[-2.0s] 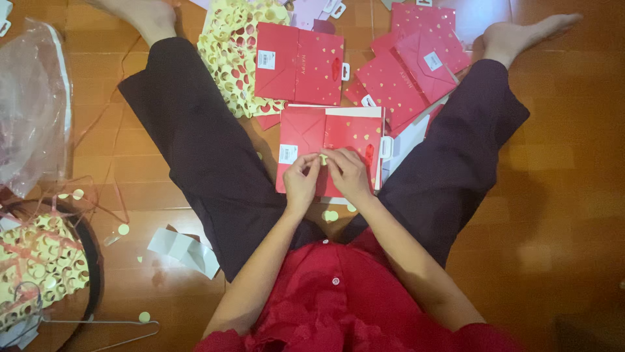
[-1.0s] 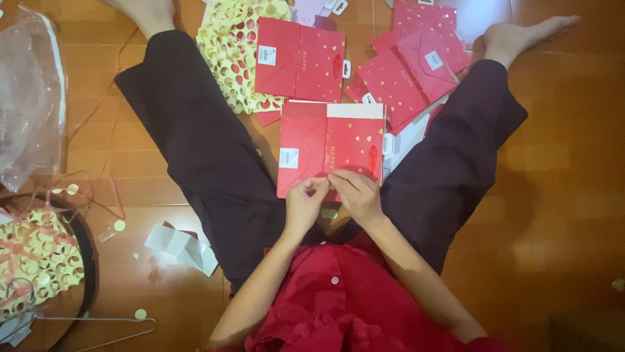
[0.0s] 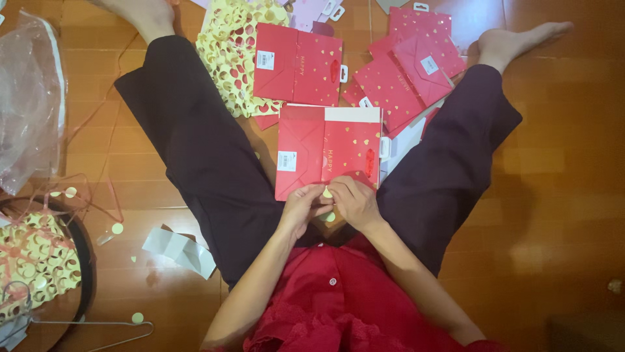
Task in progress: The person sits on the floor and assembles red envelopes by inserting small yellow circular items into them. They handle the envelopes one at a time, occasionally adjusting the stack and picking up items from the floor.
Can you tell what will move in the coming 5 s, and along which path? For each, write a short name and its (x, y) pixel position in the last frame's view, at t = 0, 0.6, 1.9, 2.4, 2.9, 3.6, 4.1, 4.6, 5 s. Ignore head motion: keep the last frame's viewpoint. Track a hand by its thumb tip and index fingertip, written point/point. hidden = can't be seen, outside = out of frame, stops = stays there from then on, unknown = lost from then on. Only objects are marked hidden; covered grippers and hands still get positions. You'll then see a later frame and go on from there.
red gift bag with gold hearts: (327, 160) (327, 160) (327, 160) (326, 161) (328, 162) (330, 157) (297, 63) (292, 60) (292, 60)
left hand: (321, 186)/(327, 190) (321, 190)/(319, 188) (318, 185)/(316, 183) (263, 133)/(257, 125) (293, 154)/(275, 139) (279, 146)/(275, 148) (257, 55)/(237, 40) (339, 221)/(343, 212) (337, 219)/(337, 214)
right hand: (332, 191)/(333, 187) (325, 157)/(328, 157) (346, 155)/(351, 154) (401, 153)/(402, 155) (333, 175)/(335, 172) (368, 165)/(370, 164) (360, 180)/(364, 180) (359, 174)/(361, 173) (358, 175)/(359, 175)

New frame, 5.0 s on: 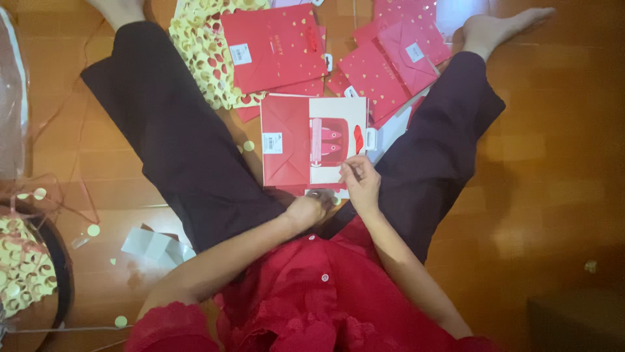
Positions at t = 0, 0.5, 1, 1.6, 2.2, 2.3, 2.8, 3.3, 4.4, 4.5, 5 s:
small yellow round sticker: hidden hidden (307, 157) (308, 151) (309, 178) (308, 179) hidden hidden hidden hidden hidden
left hand: (324, 210)/(324, 205) (324, 206)/(320, 196) (302, 150)/(297, 139) (302, 146)/(305, 137) (307, 183)/(310, 177) (303, 180)/(308, 175) (303, 135)/(302, 133) (304, 150)/(303, 149) (307, 171)/(310, 160) (306, 174)/(310, 161) (306, 182)/(309, 163)
right hand: (345, 165)/(346, 164) (343, 163)/(346, 162) (344, 160)/(346, 158) (312, 153)/(314, 147) (315, 178)/(316, 176) (313, 180)/(314, 175) (309, 134)/(315, 133) (311, 140)/(316, 140) (307, 141)/(317, 140) (308, 141)/(318, 140) (314, 141)/(320, 142)

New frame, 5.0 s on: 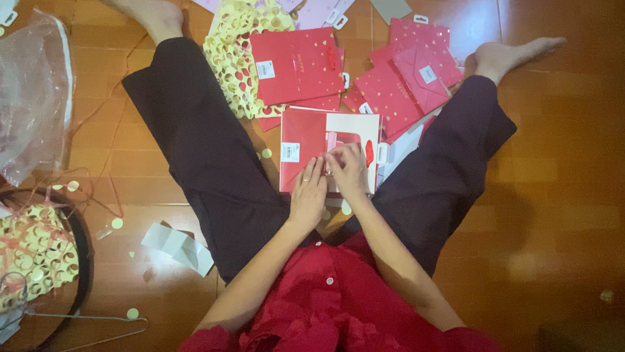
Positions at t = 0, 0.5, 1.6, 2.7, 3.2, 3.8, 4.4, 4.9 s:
red and white gift bag with truck picture: (329, 152) (326, 149) (327, 163) (306, 53) stops
small yellow round sticker: hidden hidden hidden hidden hidden hidden (325, 189) (320, 169)
left hand: (318, 195)/(322, 177) (318, 186)/(322, 169) (283, 160)/(285, 162) (301, 172)/(302, 170) (318, 181)/(322, 176) (327, 216)/(325, 215) (329, 181)/(324, 184) (318, 164)/(318, 164)
right hand: (327, 156)/(333, 156) (329, 153)/(334, 150) (323, 200)/(329, 195) (330, 137)/(334, 120) (327, 185)/(330, 181) (353, 182)/(355, 184) (352, 169)/(353, 169) (323, 160)/(326, 159)

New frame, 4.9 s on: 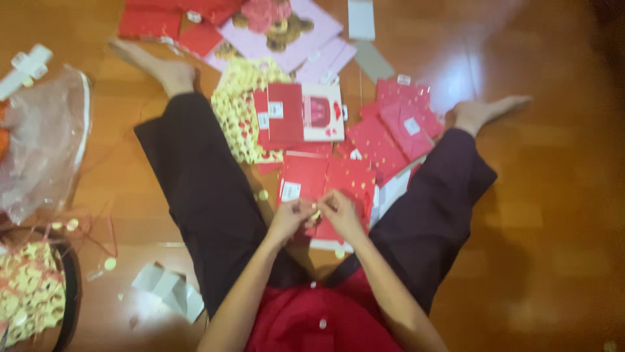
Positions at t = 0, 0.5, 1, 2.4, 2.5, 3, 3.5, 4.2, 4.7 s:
red gift bag with gold hearts: (325, 194) (325, 194) (325, 194) (325, 194) (325, 194) (325, 194) (325, 194) (323, 199) (324, 127)
small yellow round sticker: (315, 214) (318, 209) (313, 213) (310, 212) (311, 212) (311, 213) (312, 215) (314, 216) (296, 211)
left hand: (314, 209)/(314, 209) (314, 204)/(318, 206) (311, 206)/(312, 206) (307, 209)/(308, 207) (307, 208)/(308, 207) (308, 210)/(309, 208) (308, 210)/(309, 210) (312, 215)/(310, 192) (293, 213)/(290, 201)
right hand: (319, 206)/(322, 205) (324, 201)/(327, 198) (317, 211)/(320, 208) (325, 200)/(326, 201) (325, 201)/(327, 203) (324, 200)/(329, 201) (342, 193)/(346, 192) (357, 215)/(369, 198) (365, 136)/(380, 121)

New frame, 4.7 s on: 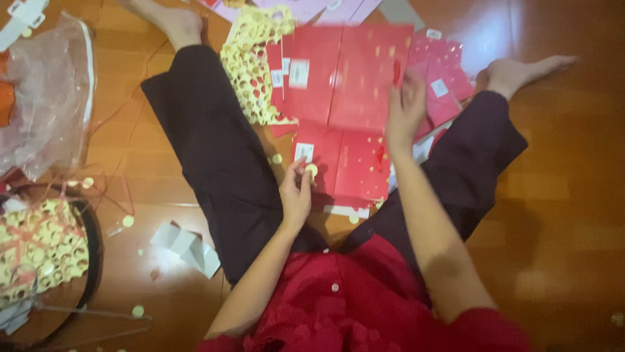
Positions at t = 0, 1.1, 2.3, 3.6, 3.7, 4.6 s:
red gift bag with gold hearts: (346, 76) (326, 74) stops
small yellow round sticker: (311, 170) (318, 171) (338, 173) (336, 172) hidden hidden
left hand: (308, 172)/(305, 159) (313, 169)/(316, 163) (335, 166)/(337, 166) (315, 161)/(333, 164) (318, 161)/(338, 163) (266, 132)/(272, 125)
right hand: (391, 88)/(410, 71) (341, 191)/(337, 170) (348, 175)/(345, 163) (343, 175)/(344, 167) (342, 175)/(343, 166) (275, 136)/(270, 128)

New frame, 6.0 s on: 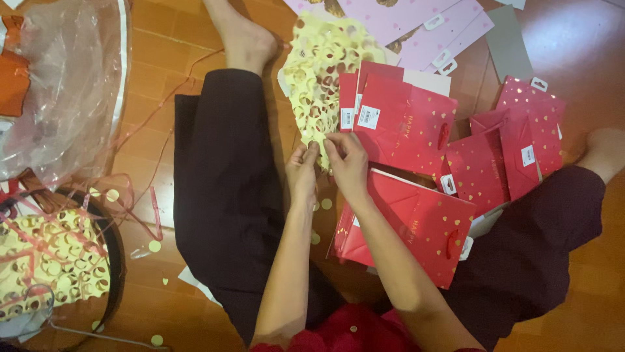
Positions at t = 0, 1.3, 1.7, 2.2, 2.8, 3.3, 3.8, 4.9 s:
yellow sticker sheet with round holes: (321, 88) (337, 185) stops
small yellow round sticker: hidden (380, 245) (385, 235) (374, 240) (371, 241) (368, 237) (374, 246) hidden
left hand: (314, 145)/(316, 141) (365, 236)/(371, 236) (374, 231)/(377, 235) (369, 229)/(373, 232) (364, 225)/(369, 230) (369, 227)/(371, 235) (379, 239)/(373, 242) (346, 205)/(339, 200)
right hand: (328, 143)/(330, 138) (388, 256)/(389, 249) (390, 242)/(392, 234) (385, 248)/(382, 236) (381, 248)/(382, 243) (390, 236)/(392, 232) (387, 209)/(395, 207) (428, 230)/(432, 232)

